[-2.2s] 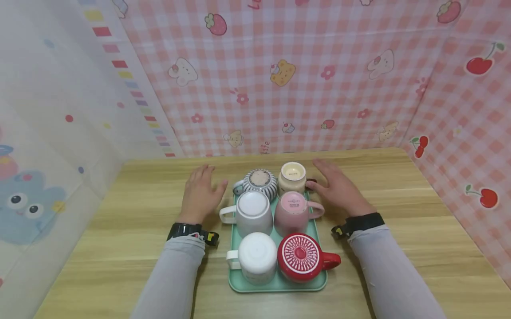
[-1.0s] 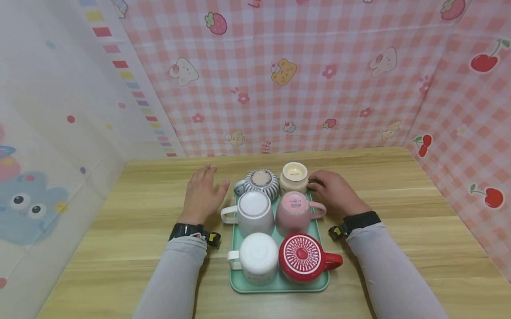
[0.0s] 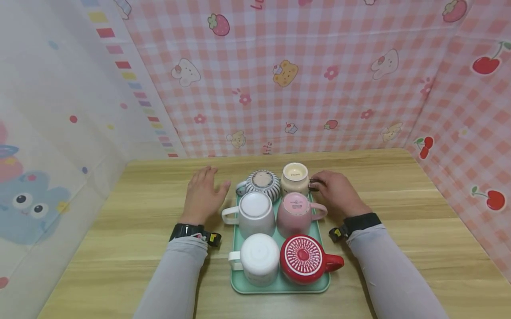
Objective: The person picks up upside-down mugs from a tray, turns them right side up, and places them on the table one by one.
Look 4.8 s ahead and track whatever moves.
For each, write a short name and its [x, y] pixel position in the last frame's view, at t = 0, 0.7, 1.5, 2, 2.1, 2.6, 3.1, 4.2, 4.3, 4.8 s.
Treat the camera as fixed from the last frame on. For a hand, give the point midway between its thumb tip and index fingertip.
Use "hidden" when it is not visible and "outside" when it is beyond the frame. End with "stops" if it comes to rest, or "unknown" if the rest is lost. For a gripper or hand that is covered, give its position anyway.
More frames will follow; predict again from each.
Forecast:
cream patterned mug with brown handle: [295, 179] [298, 172] [286, 164] [272, 161] [272, 159] [268, 156] [263, 158] [268, 149] stops
right hand: [308, 182] [311, 173] [301, 168] [287, 171] [287, 170] [284, 168] [278, 168] [274, 171] [273, 171] [270, 175]

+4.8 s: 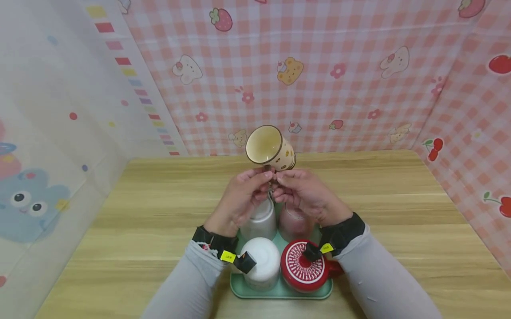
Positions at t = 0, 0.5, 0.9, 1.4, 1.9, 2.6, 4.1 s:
cream patterned mug with brown handle: [270, 148] [269, 150] [264, 150] [246, 145] [222, 147] [214, 156] [208, 155]
left hand: [271, 174] [270, 175] [266, 174] [249, 166] [227, 161] [218, 165] [209, 162]
right hand: [273, 177] [269, 183] [271, 183] [289, 174] [307, 168] [315, 176] [313, 180]

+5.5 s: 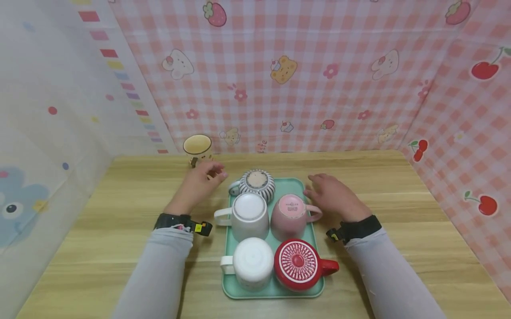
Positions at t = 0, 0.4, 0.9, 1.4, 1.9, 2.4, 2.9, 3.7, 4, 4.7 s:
gray and white striped mug: [256, 183] [256, 183] [256, 183] [258, 182] [256, 181] [254, 173] [259, 158] [265, 148] [265, 148] [276, 150]
left hand: [226, 170] [238, 183] [241, 187] [241, 188] [239, 183] [235, 175] [238, 166] [252, 174] [253, 173] [265, 175]

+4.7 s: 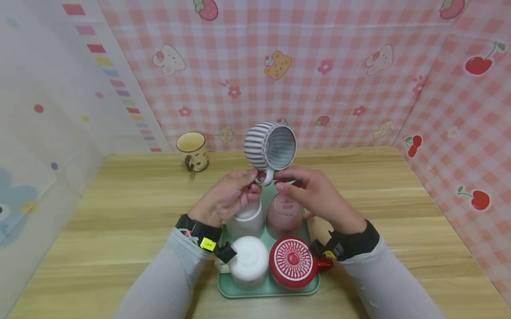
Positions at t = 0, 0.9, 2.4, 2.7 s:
gray and white striped mug: [270, 147] [260, 151] [240, 133] [232, 139]
left hand: [259, 173] [266, 182] [229, 183] [226, 186]
right hand: [273, 182] [265, 181] [242, 149] [235, 146]

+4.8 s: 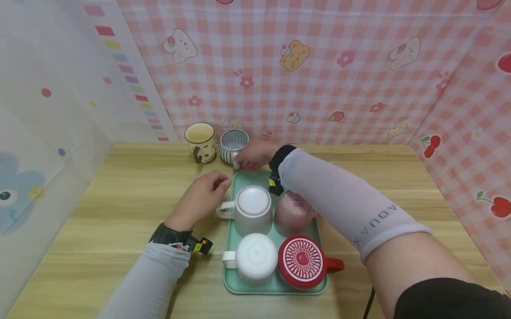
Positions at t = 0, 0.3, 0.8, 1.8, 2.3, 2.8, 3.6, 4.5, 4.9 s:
pink mug: [292, 213] [292, 213] [292, 213] [292, 213] [292, 213] [294, 212] [295, 214] [299, 209] [302, 206]
right hand: [235, 163] [239, 158] [261, 155] [309, 196] [309, 206] [309, 210] [310, 214] [318, 207] [322, 204]

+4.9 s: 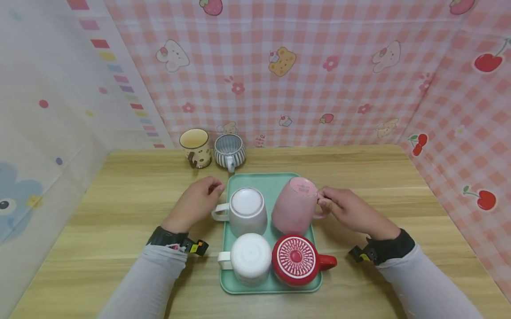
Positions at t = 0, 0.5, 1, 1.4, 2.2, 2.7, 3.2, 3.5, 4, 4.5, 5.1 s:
pink mug: [295, 206] [297, 199] [290, 181] [290, 171] [282, 156] [272, 152] [272, 148] [275, 147] [272, 155] [270, 153] [259, 133]
left hand: [225, 186] [225, 186] [226, 186] [226, 185] [253, 188] [277, 186] [272, 179] [272, 175] [267, 172] [266, 172] [258, 150]
right hand: [314, 203] [315, 196] [307, 191] [305, 186] [292, 175] [283, 174] [276, 172] [275, 174] [265, 180] [265, 183] [287, 185]

